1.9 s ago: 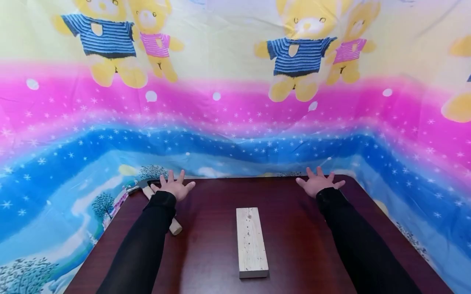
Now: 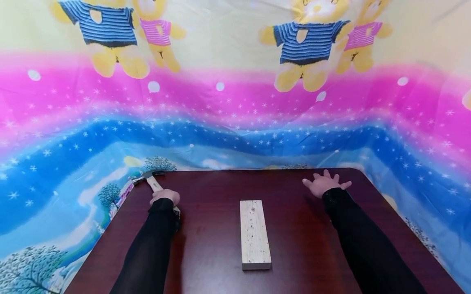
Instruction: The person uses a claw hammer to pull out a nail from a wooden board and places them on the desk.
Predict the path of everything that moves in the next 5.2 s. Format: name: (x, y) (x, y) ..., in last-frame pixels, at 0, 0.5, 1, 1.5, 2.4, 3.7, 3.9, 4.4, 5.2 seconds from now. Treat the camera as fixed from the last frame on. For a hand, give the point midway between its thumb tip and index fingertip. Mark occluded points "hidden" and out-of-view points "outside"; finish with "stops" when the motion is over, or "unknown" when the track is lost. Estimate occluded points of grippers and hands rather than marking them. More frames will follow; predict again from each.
claw hammer with wooden handle: (160, 192) (158, 189) (153, 183) (164, 141) (258, 167) (267, 174) (268, 174) (267, 176) (273, 181)
left hand: (169, 200) (168, 198) (170, 187) (184, 158) (227, 168) (236, 176) (237, 176) (239, 177) (244, 179)
right hand: (311, 177) (313, 178) (315, 179) (307, 175) (320, 184) (354, 109) (326, 112) (268, 150) (264, 175)

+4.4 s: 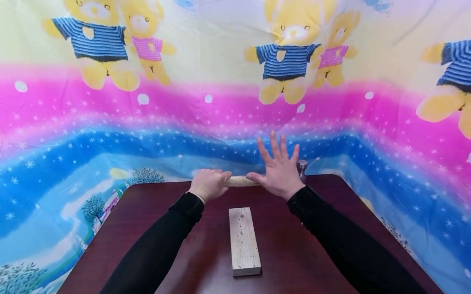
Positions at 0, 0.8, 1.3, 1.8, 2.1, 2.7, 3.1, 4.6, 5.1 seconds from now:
claw hammer with wooden handle: (254, 180) (260, 184) (262, 188) (271, 171) (279, 157) (286, 151) (276, 158) (228, 201) (222, 200)
left hand: (227, 183) (233, 185) (234, 188) (201, 173) (210, 192) (233, 226) (235, 232) (238, 231) (239, 231)
right hand: (254, 156) (251, 180) (259, 194) (273, 179) (282, 167) (286, 164) (277, 171) (228, 209) (222, 208)

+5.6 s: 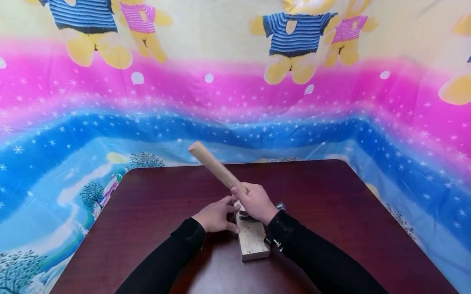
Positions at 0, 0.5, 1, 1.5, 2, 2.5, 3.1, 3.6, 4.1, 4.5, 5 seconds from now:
claw hammer with wooden handle: (233, 183) (239, 182) (236, 182) (228, 185) (232, 188) (235, 185) (242, 183) (248, 183) (257, 182) (263, 182) (289, 182)
right hand: (236, 194) (241, 197) (227, 187) (201, 153) (201, 158) (207, 155) (216, 150) (228, 149) (245, 146) (260, 145) (315, 144)

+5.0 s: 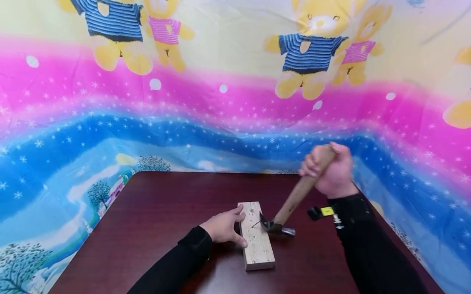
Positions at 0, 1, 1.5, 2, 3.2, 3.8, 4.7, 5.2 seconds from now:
claw hammer with wooden handle: (300, 190) (337, 185) (339, 189) (341, 192) (319, 190) (337, 187) (329, 196) (330, 198)
small metal nail: (256, 224) (261, 194) (259, 202) (261, 202) (255, 176) (212, 181) (138, 281) (139, 285)
right hand: (327, 155) (414, 151) (414, 154) (413, 158) (353, 155) (367, 157) (355, 163) (354, 164)

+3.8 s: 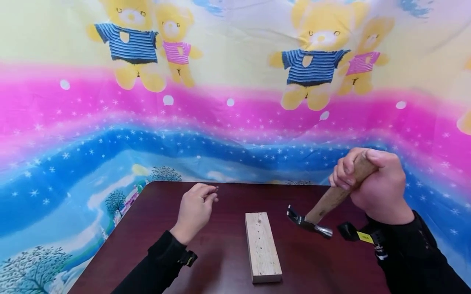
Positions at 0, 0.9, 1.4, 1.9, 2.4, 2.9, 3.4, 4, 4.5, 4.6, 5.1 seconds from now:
claw hammer with wooden handle: (335, 196) (329, 205) (330, 208) (332, 207) (316, 204) (297, 209) (286, 211) (249, 205) (212, 220) (210, 224) (210, 247)
small metal nail: (216, 189) (147, 283) (148, 287) (147, 287) (147, 287) (147, 287) (147, 287) hidden hidden hidden hidden
left hand: (217, 193) (149, 279) (149, 281) (160, 218) (251, 188) (288, 202) (286, 221) (251, 217) (216, 224) (214, 227) (213, 252)
right hand: (363, 166) (354, 173) (353, 174) (354, 172) (330, 176) (309, 188) (302, 188) (306, 154) (323, 146) (324, 147) (328, 159)

